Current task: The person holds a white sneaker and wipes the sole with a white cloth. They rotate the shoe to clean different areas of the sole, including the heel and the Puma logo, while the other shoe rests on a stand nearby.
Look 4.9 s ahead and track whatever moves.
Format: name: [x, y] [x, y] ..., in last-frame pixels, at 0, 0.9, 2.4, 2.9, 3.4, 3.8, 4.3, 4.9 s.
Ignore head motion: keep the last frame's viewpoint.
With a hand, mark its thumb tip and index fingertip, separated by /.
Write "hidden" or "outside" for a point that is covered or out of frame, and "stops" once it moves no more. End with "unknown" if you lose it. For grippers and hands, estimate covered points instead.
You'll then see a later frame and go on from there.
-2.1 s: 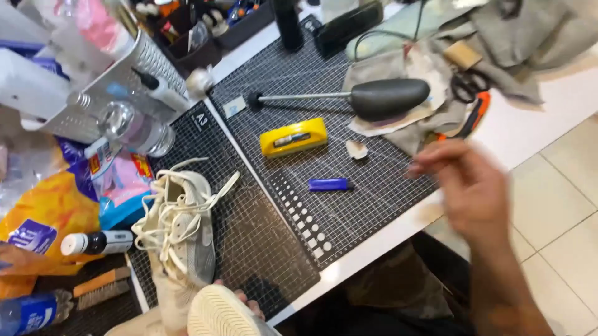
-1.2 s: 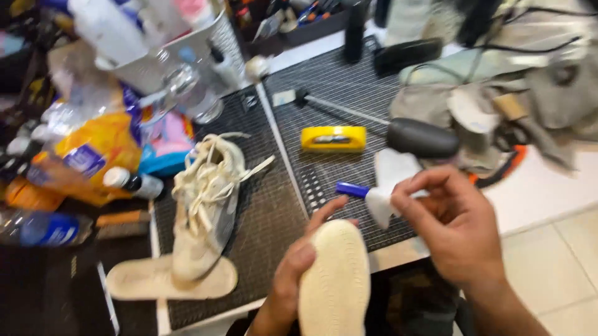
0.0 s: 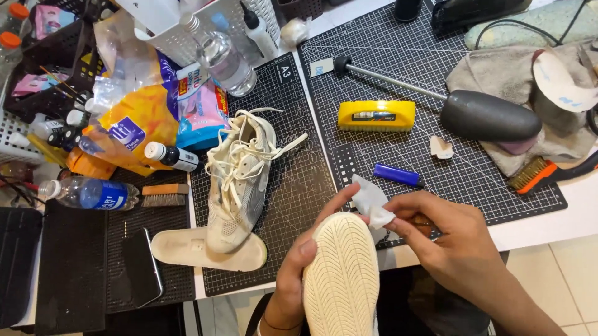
white sneaker: [342, 277] [347, 280] [341, 282] [342, 285] [349, 286] [344, 286] [351, 293] [361, 295]
white cloth wipe: [372, 202] [385, 207] [397, 235] [400, 262] [403, 254] [391, 248] [403, 280] [397, 235]
left hand: [315, 235]/[366, 207] [325, 236]/[371, 218] [315, 243]/[370, 229] [315, 245]/[362, 230] [325, 245]/[376, 232] [319, 245]/[368, 231] [325, 246]/[369, 236] [342, 248]/[374, 235]
right hand: [390, 224]/[387, 206] [401, 211]/[411, 194] [411, 207]/[416, 190] [393, 240]/[386, 242] [399, 230]/[385, 227] [394, 252]/[374, 216] [391, 260]/[377, 225] [408, 262]/[395, 245]

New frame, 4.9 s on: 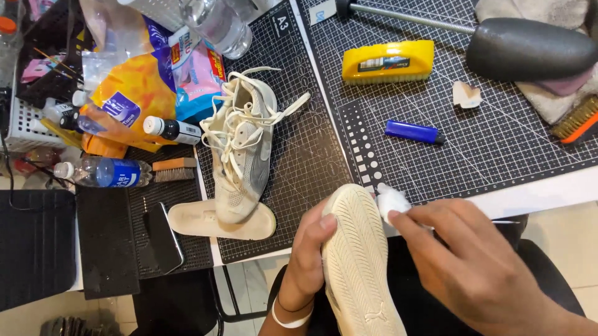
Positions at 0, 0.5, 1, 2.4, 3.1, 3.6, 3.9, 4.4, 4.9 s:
white sneaker: [360, 266] [362, 262] [361, 259] [365, 260] [379, 264] [345, 264] [335, 262] [331, 249] [333, 240]
white cloth wipe: [392, 203] [392, 199] [386, 198] [388, 196] [398, 192] [381, 218] [365, 211] [366, 223] [369, 170]
thin metal pick tool: [500, 222] hidden hidden [466, 240] [482, 224] hidden hidden hidden hidden
left hand: [337, 217]/[376, 202] [342, 211]/[374, 204] [346, 209]/[374, 205] [353, 210]/[375, 209] [361, 213]/[374, 222] [306, 227]/[352, 207] [293, 227]/[341, 196] [298, 216]/[346, 200] [303, 209]/[343, 194]
right hand: [413, 230]/[397, 213] [402, 224]/[390, 212] [399, 213]/[381, 208] [384, 237]/[377, 221] [403, 209]/[396, 219] [389, 218]/[386, 212] [380, 215]/[378, 202] [375, 232]/[359, 229] [375, 219]/[362, 209]

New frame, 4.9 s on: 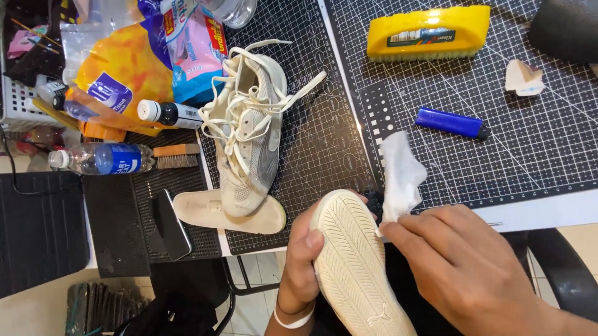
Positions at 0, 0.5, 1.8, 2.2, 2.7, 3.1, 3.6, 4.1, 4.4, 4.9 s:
white sneaker: [355, 266] [359, 266] [358, 266] [359, 262] [372, 263] [354, 271] [342, 281] [337, 281] [339, 284] [345, 279]
white cloth wipe: [400, 179] [402, 182] [392, 176] [387, 181] [409, 175] [387, 201] [387, 240] [389, 249] [386, 234] [382, 238]
thin metal pick tool: hidden hidden [477, 246] [474, 239] [490, 236] hidden hidden hidden hidden hidden
left hand: [320, 232]/[365, 204] [326, 232]/[364, 202] [342, 221]/[359, 226] [341, 217]/[360, 223] [347, 219]/[359, 229] [313, 231]/[354, 203] [302, 247]/[362, 217] [299, 251]/[357, 223] [301, 256]/[358, 227] [310, 245]/[363, 218]
right hand: [406, 241]/[389, 227] [406, 232]/[385, 222] [383, 241]/[373, 228] [383, 245]/[372, 228] [396, 214]/[391, 222] [401, 229]/[394, 223] [397, 229]/[394, 214] [421, 215]/[412, 203] [388, 248]/[387, 224] [393, 238]/[378, 203]

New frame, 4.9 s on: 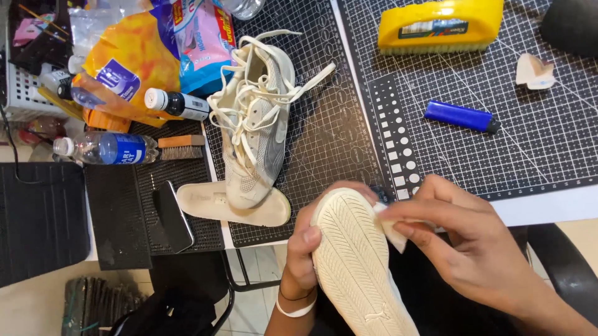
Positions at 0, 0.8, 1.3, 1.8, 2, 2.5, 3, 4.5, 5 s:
white sneaker: [356, 264] [362, 262] [360, 265] [353, 260] [359, 259] [371, 260] [373, 262] [374, 264] [368, 265]
white cloth wipe: [391, 227] [398, 193] [391, 197] [386, 199] [388, 195] [411, 190] [415, 193] [409, 191] [400, 197]
thin metal pick tool: hidden [487, 237] [476, 238] [464, 246] [472, 225] [494, 227] [496, 229] [479, 227] [471, 238]
left hand: [322, 229]/[373, 206] [328, 225]/[366, 208] [335, 225]/[365, 215] [337, 214]/[349, 228] [335, 217]/[358, 221] [343, 216]/[369, 218] [349, 216]/[371, 219] [353, 215]/[365, 227] [350, 215]/[365, 224]
right hand: [401, 227]/[387, 192] [393, 242]/[384, 222] [390, 229]/[377, 222] [374, 246]/[368, 227] [393, 233]/[377, 220] [414, 217]/[392, 218] [413, 220]/[393, 219] [390, 224]/[383, 217] [384, 245]/[377, 232]

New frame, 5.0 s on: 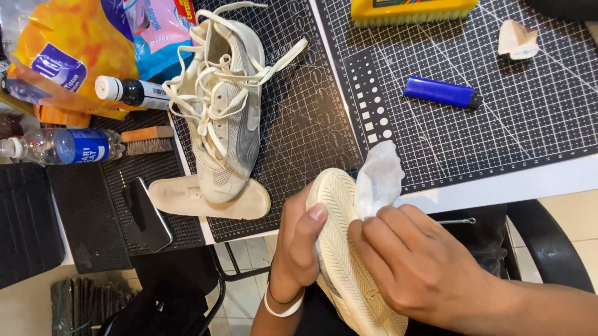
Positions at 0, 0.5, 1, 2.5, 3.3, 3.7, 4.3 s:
white sneaker: [348, 256] [357, 260] [346, 267] [327, 257] [319, 264] [321, 266] [329, 276]
white cloth wipe: [378, 181] [390, 178] [390, 199] [372, 177] [371, 190] [387, 228] [399, 227]
thin metal pick tool: [454, 221] [469, 220] hidden [457, 219] hidden hidden hidden
left hand: [325, 204]/[344, 211] [330, 206]/[342, 220] [305, 229]/[348, 197] [288, 225]/[340, 194] [275, 234]/[336, 208] [282, 242]/[352, 215] [292, 255]/[358, 222]
right hand: [363, 235]/[356, 220] [373, 213]/[367, 211] [396, 219]/[386, 217] [369, 235]/[357, 217] [375, 236]/[379, 210] [424, 249]/[413, 204] [419, 239]/[415, 193]

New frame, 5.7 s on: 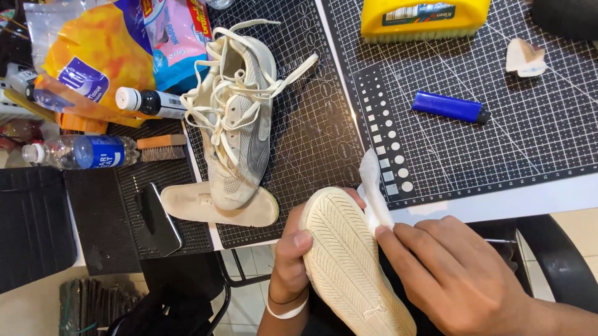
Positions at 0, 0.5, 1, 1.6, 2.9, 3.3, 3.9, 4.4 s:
white sneaker: [348, 263] [342, 264] [336, 275] [351, 268] [345, 266] [345, 260] [355, 267] [355, 269]
white cloth wipe: [374, 194] [372, 198] [378, 240] [398, 195] [381, 200] [378, 191] [389, 197] [391, 198]
thin metal pick tool: [498, 241] [493, 237] [498, 240] [505, 242] [481, 248] [489, 241] [498, 234] hidden
left hand: [311, 234]/[360, 207] [308, 238]/[356, 209] [304, 252]/[363, 221] [316, 240]/[362, 212] [318, 233]/[356, 213] [316, 226]/[355, 209] [333, 230]/[356, 188] [339, 231]/[361, 191]
right hand: [394, 262]/[381, 230] [407, 241]/[385, 222] [387, 235]/[371, 215] [409, 257]/[399, 223] [381, 228]/[367, 225] [386, 220]/[374, 232] [412, 227]/[380, 219] [385, 226]/[376, 226]

